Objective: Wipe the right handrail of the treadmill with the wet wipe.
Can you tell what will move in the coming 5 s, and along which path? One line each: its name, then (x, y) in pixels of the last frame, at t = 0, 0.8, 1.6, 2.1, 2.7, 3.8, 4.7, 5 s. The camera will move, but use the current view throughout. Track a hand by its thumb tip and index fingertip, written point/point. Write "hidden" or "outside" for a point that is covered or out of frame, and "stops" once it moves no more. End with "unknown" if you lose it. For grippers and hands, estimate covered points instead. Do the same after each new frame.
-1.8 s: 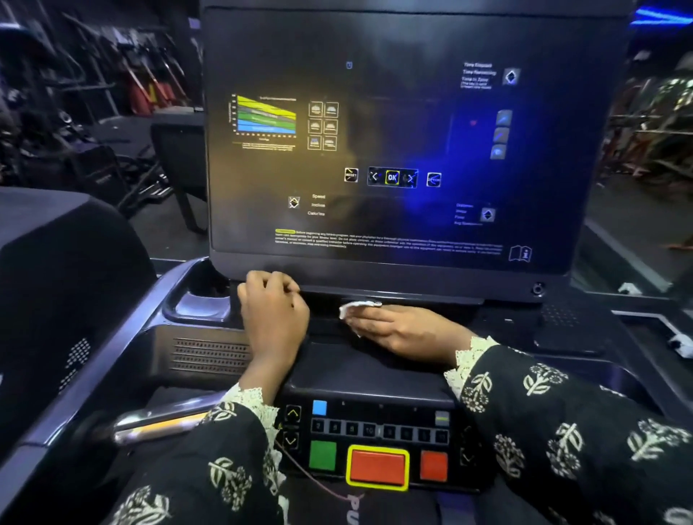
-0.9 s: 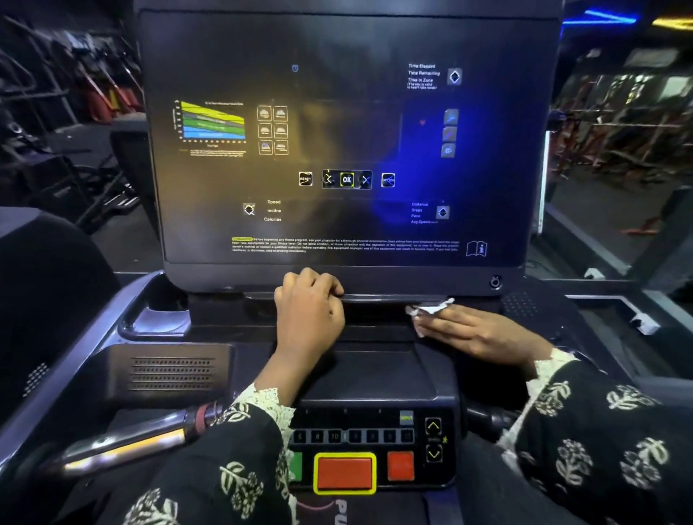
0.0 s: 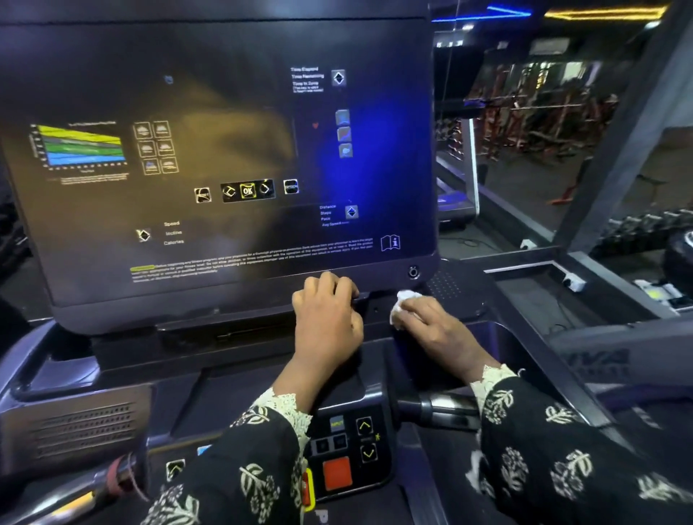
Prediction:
white wet wipe: (403, 303) (414, 266) (428, 251) (426, 194) (415, 59) (365, 9) (395, 5) outside
left hand: (348, 317)/(349, 300) (339, 292)/(339, 293) (364, 231)/(368, 214) (348, 167)/(355, 119) (330, 96)/(331, 48) (307, 92)/(288, 38) (280, 104)/(256, 42) (255, 109)/(240, 46)
right hand: (406, 314)/(400, 313) (403, 280)/(395, 270) (429, 254)/(444, 236) (423, 194)/(430, 195) (411, 68)/(443, 41) outside (378, 43)/outside (307, 14)/outside

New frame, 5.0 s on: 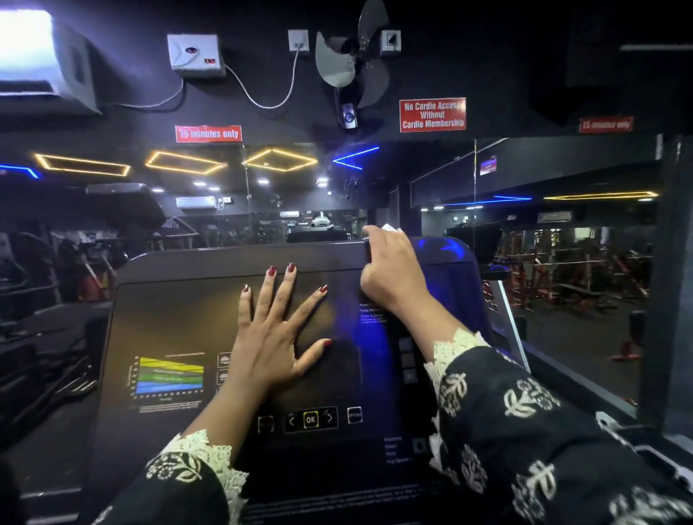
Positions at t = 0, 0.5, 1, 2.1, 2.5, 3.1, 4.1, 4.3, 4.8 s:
white wet wipe: (389, 229) (350, 241) (313, 251) (303, 244) (298, 248) (289, 254) (218, 255) (244, 260) (178, 251)
left hand: (325, 338)/(319, 288) (274, 330)/(255, 283) (231, 343)/(237, 297) (234, 349)/(236, 300) (228, 344)/(225, 297) (223, 341)/(221, 296) (175, 354)/(177, 305) (167, 352)/(167, 306) (136, 335)/(110, 309)
right hand: (374, 267)/(369, 237) (317, 250)/(333, 234) (316, 260)/(320, 218) (282, 253)/(313, 250) (274, 238)/(313, 246) (248, 297)/(281, 243) (198, 271)/(233, 248) (188, 301)/(230, 251) (142, 243)/(196, 257)

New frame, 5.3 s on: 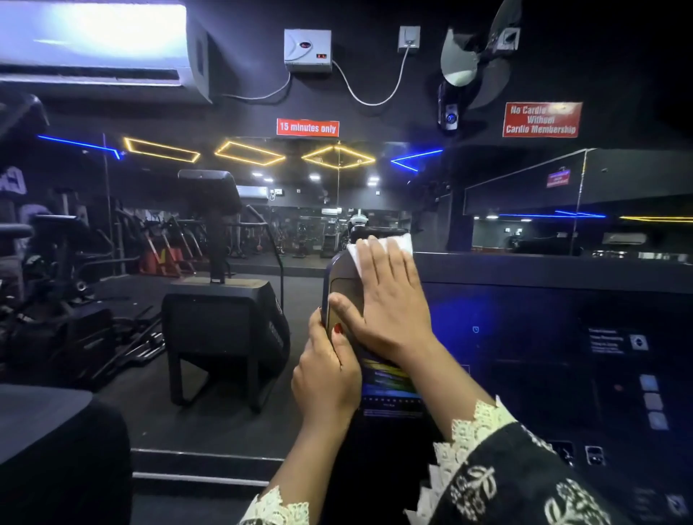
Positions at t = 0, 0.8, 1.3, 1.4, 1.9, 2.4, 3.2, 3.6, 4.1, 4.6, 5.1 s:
white wet wipe: (379, 251) (342, 275) (320, 289) (326, 277) (326, 360) (313, 404) (303, 474) outside outside outside (352, 484)
left hand: (333, 329)/(315, 302) (307, 338)/(300, 312) (273, 333)/(287, 329) (274, 324)/(299, 322) (293, 279)/(322, 292) (341, 310)/(333, 302) (335, 353)/(324, 323) (329, 391)/(318, 361) (326, 406)/(323, 384) (324, 428)/(320, 401) (297, 437)/(320, 409)
right hand: (336, 296)/(363, 247) (309, 270)/(328, 274) (311, 338)/(322, 330) (311, 340)/(321, 317) (341, 426)/(312, 379) (307, 430)/(321, 404) (318, 523)/(311, 478) outside outside outside outside/(333, 493)

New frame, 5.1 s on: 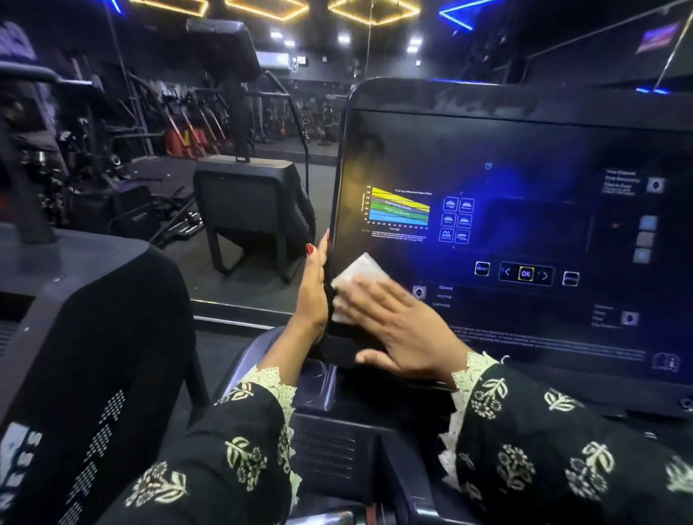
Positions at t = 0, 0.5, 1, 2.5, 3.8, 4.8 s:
white wet wipe: (358, 284) (351, 258) (368, 180) (415, 127) (633, 125) outside
left hand: (315, 248)/(336, 234) (346, 274)/(317, 241) (362, 233)/(326, 202) (414, 162)/(374, 129) (556, 177)/(526, 134) (562, 203)/(536, 156)
right hand: (353, 345)/(343, 289) (362, 311)/(342, 262) (362, 235)/(353, 186) (404, 181)/(400, 130) (586, 170)/(620, 114) (691, 219)/outside

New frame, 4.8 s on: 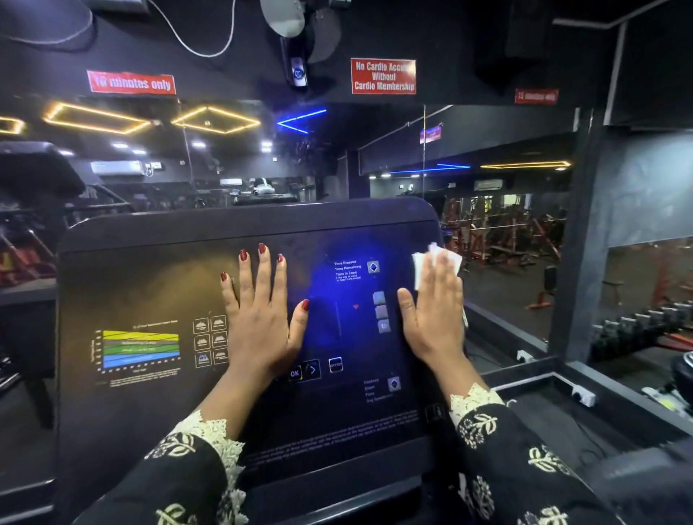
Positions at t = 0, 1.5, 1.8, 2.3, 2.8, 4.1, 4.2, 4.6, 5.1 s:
white wet wipe: (436, 265) (256, 269) (346, 268) (248, 260) (182, 279) (88, 375) (115, 337) (150, 356) (273, 290)
left hand: (302, 300)/(276, 261) (190, 351)/(177, 304) (181, 358)/(174, 307) (169, 359)/(164, 308) (121, 372)/(113, 318) (61, 407)/(25, 350) (66, 407)/(29, 352) (117, 414)/(92, 357) (172, 393)/(159, 344)
right hand: (401, 289)/(430, 255) (241, 329)/(252, 267) (297, 300)/(340, 261) (207, 320)/(230, 260) (158, 346)/(176, 278) (110, 435)/(92, 379) (113, 397)/(113, 337) (151, 423)/(143, 359) (251, 336)/(271, 283)

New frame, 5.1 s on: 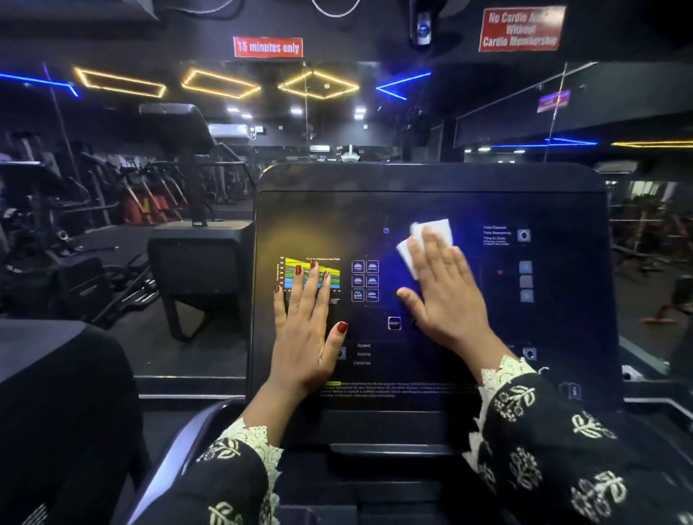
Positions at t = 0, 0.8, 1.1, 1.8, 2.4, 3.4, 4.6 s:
white wet wipe: (426, 244) (440, 293) (555, 262) (593, 312) (544, 338) (463, 326) (330, 332)
left hand: (344, 316)/(325, 276) (414, 317)/(397, 273) (440, 325)/(425, 281) (468, 341)/(446, 296) (465, 367)/(451, 316) (375, 374)/(368, 327) (293, 378)/(283, 332)
right hand: (403, 283)/(422, 238) (428, 345)/(431, 292) (501, 291)/(538, 255) (549, 346)/(571, 306) (505, 373)/(540, 332) (440, 374)/(458, 323) (328, 394)/(322, 336)

